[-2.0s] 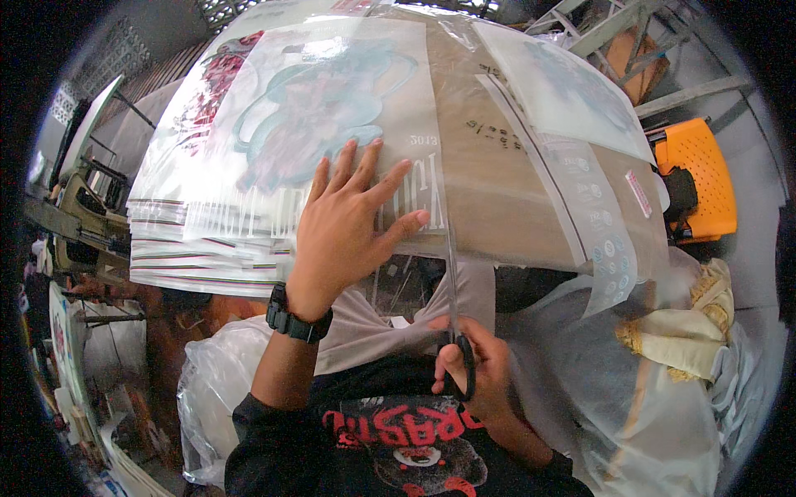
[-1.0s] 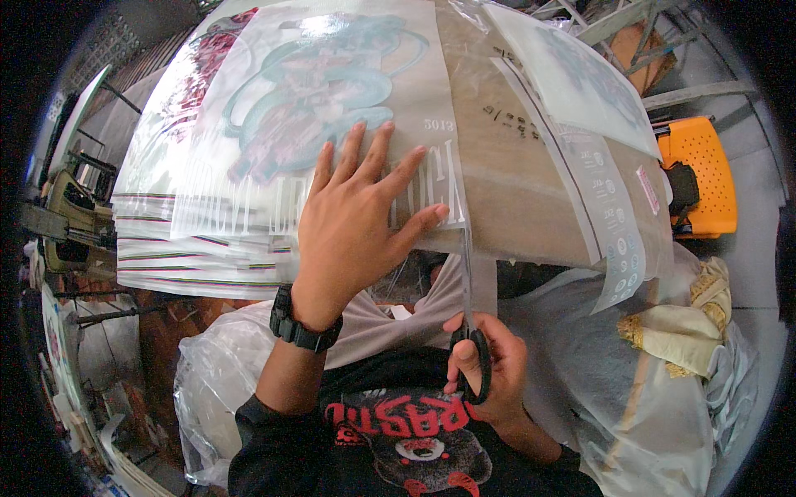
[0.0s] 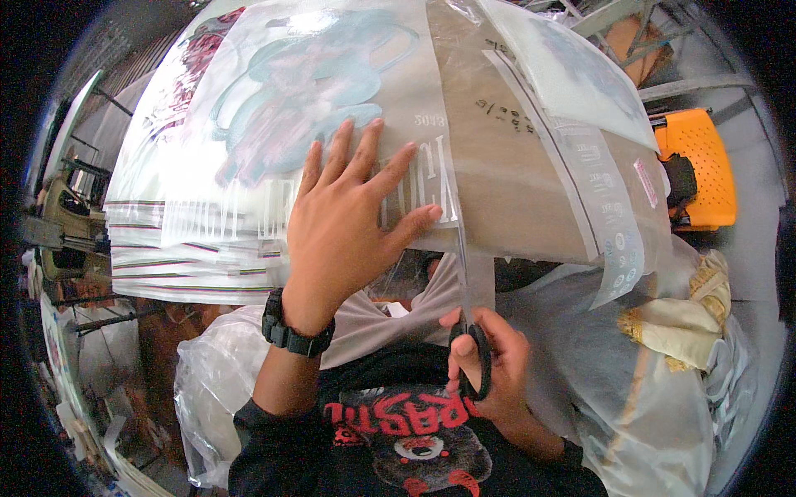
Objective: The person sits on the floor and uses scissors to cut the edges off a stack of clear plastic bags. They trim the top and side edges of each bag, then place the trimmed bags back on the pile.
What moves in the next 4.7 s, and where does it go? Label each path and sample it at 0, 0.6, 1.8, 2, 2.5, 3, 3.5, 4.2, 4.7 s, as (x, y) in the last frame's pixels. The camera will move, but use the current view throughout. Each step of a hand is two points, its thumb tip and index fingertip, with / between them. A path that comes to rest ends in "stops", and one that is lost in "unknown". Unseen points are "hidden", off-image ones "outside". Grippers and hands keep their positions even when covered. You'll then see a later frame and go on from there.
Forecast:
black-handled scissors: (466, 314) (464, 305) (464, 224) (462, 218) (462, 202) (460, 182) (455, 150) (480, 246) (484, 203)
translucent sheet with blue dragon print: (311, 99) (315, 100) (308, 85) (307, 82) (301, 85) (303, 82) (303, 77) (343, 117) (344, 115)
right hand: (451, 338)/(445, 323) (441, 324)/(462, 270) (445, 235)/(460, 199) (449, 224)/(461, 194) (450, 210)/(459, 182) (443, 177)/(454, 161) (436, 145)/(448, 133) (464, 257)/(479, 219) (465, 206)/(478, 182)

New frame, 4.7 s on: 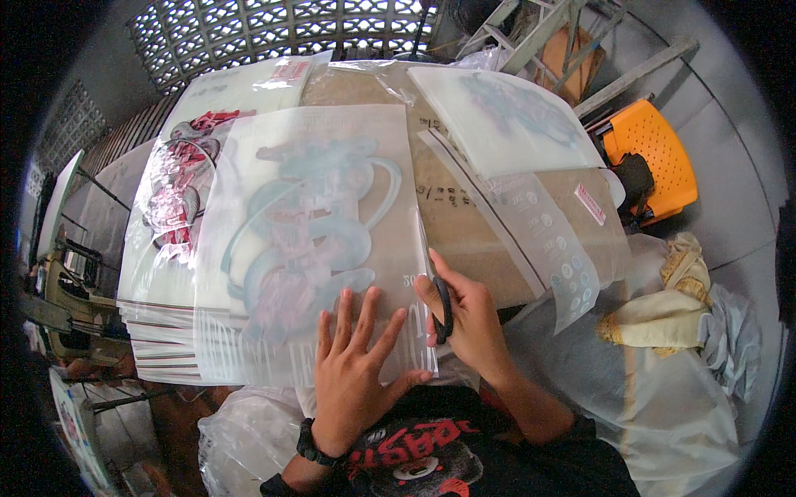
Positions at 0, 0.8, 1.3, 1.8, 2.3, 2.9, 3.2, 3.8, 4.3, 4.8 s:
black-handled scissors: (434, 276) (425, 214) (414, 168) (464, 165) (461, 237) (471, 260) stops
translucent sheet with blue dragon print: (313, 234) (310, 227) (307, 229) (304, 231) (287, 241) (254, 233) (416, 196) (423, 135) (493, 108) (499, 122)
right hand: (416, 285)/(428, 257) (404, 207)/(415, 196) (395, 156)/(404, 160) (437, 159)/(449, 144) (474, 273)/(476, 240) (322, 394)/(334, 329) (488, 226)/(498, 203) (523, 141)/(531, 132) (571, 118)/(582, 117) (587, 127)/(595, 134)

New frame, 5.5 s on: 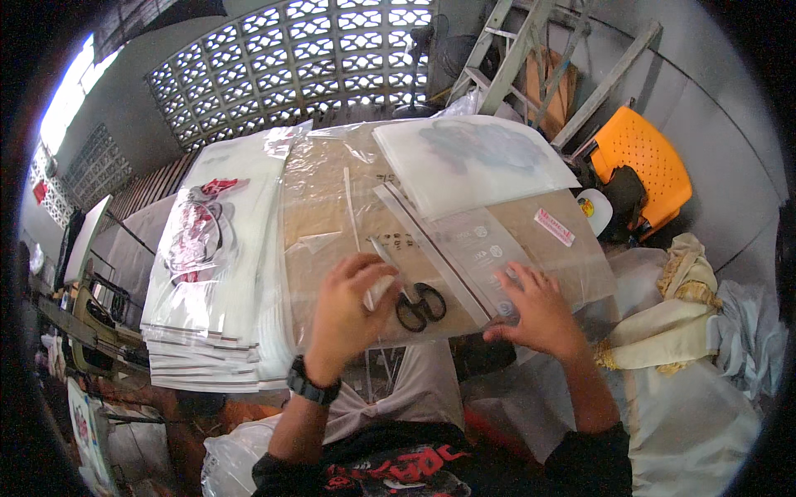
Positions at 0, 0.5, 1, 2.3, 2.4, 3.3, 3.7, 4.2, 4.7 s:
black-handled scissors: (409, 292) (409, 292) (414, 284) (374, 420) (381, 426) (367, 412) stops
translucent strip of size labels: (485, 263) (425, 326) (280, 323) (349, 334) stops
left hand: (387, 282)/(385, 273) (355, 326)/(347, 293) (264, 376)/(258, 360) (331, 378)/(313, 352) stops
right hand: (496, 323)/(503, 275) (494, 345)/(461, 324) (434, 301)/(432, 277) (366, 450)/(367, 433) (367, 453)/(368, 436) (356, 437)/(360, 422) (356, 438)/(361, 423) (358, 437)/(362, 423) (355, 432)/(361, 416)

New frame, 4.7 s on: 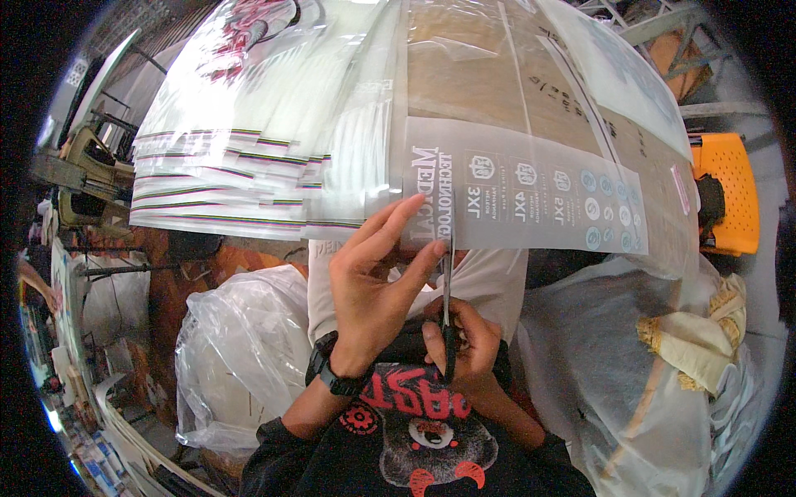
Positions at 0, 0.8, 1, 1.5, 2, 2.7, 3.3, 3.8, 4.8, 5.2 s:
black-handled scissors: (448, 296) (453, 290) (452, 286) (455, 263) (454, 246) (451, 236) (456, 245) (565, 176) (483, 264) (476, 259)
translucent strip of size labels: (526, 186) (531, 195) (531, 188) (541, 188) (552, 174) (594, 176) stops
Medical Technology printed label: hidden hidden hidden hidden hidden (427, 164) (397, 153) (397, 173) (403, 153) (402, 153)
left hand: (435, 250)/(420, 196) (439, 257)/(425, 202) (440, 253)/(423, 198) (437, 252)/(422, 197) (435, 245)/(424, 192) (429, 243)/(418, 192) (395, 228)/(380, 186) (375, 215)/(319, 100) (475, 204)/(412, 69) (471, 200)/(406, 66)
right hand: (421, 328)/(431, 306) (423, 314)/(436, 291) (426, 309)/(435, 287) (432, 281)/(434, 266) (436, 258)/(432, 261) (455, 263)/(426, 255) (426, 233)/(426, 225) (487, 193)/(507, 163) (428, 318)/(450, 287) (426, 313)/(448, 280)

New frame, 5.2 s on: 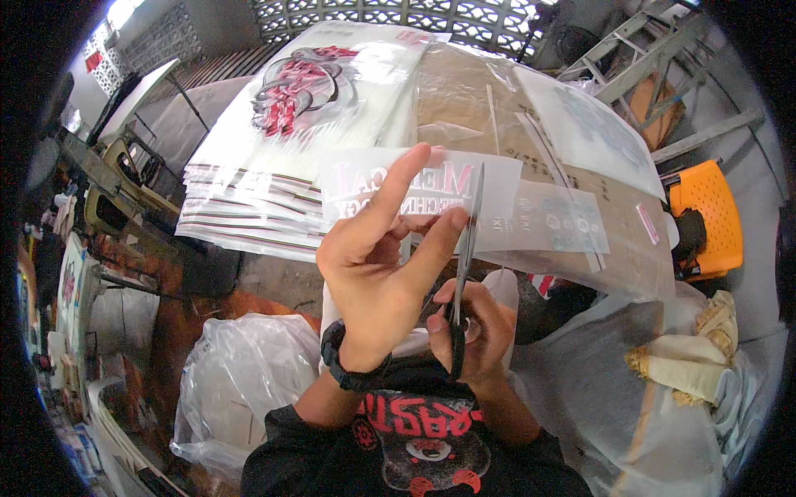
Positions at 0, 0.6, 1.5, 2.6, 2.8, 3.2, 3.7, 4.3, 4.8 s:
black-handled scissors: (463, 276) (459, 273) (459, 268) (529, 200) (511, 184) (512, 178) (508, 184) (502, 273) (472, 276)
Medical Technology printed label: (417, 195) (411, 191) (422, 191) (438, 197) (440, 205) (437, 207) (447, 198) (443, 136) (464, 134)
left hand: (452, 222)/(420, 151) (451, 221)/(421, 157) (453, 218)/(426, 157) (437, 227)/(409, 125) (426, 241)/(432, 120) (427, 240)/(423, 125) (443, 223)/(424, 102) (440, 202)/(429, 132) (457, 214)/(454, 128)
right hand: (427, 318)/(443, 290) (428, 312)/(440, 287) (428, 307)/(441, 284) (490, 219)/(498, 201) (476, 216)/(485, 188) (463, 217)/(485, 184) (464, 221)/(484, 188) (460, 302)/(474, 273) (432, 317)/(444, 291)

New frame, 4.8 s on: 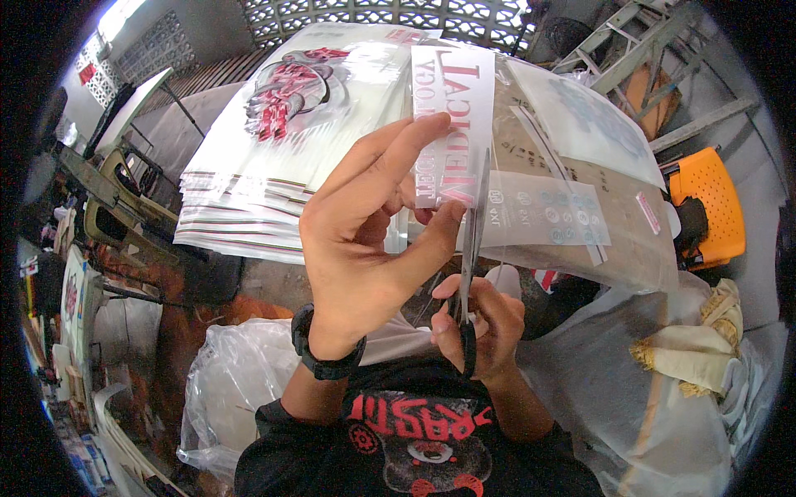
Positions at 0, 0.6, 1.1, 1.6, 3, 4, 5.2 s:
black-handled scissors: (469, 273) (466, 272) (471, 272) (469, 273) (461, 253) (451, 243) (509, 267)
Medical Technology printed label: (451, 128) (449, 129) (461, 130) (460, 130) (447, 160) (440, 172) (370, 194)
left hand: (449, 210)/(441, 122) (459, 213)/(432, 112) (463, 216)/(441, 113) (457, 215)/(439, 115) (444, 227)/(439, 153) (440, 218)/(434, 165) (412, 222)/(376, 180)
right hand: (430, 317)/(442, 289) (428, 315)/(439, 287) (432, 312)/(441, 289) (435, 308)/(444, 289) (427, 286)/(440, 264) (431, 251)/(435, 246) (466, 301)/(472, 262)

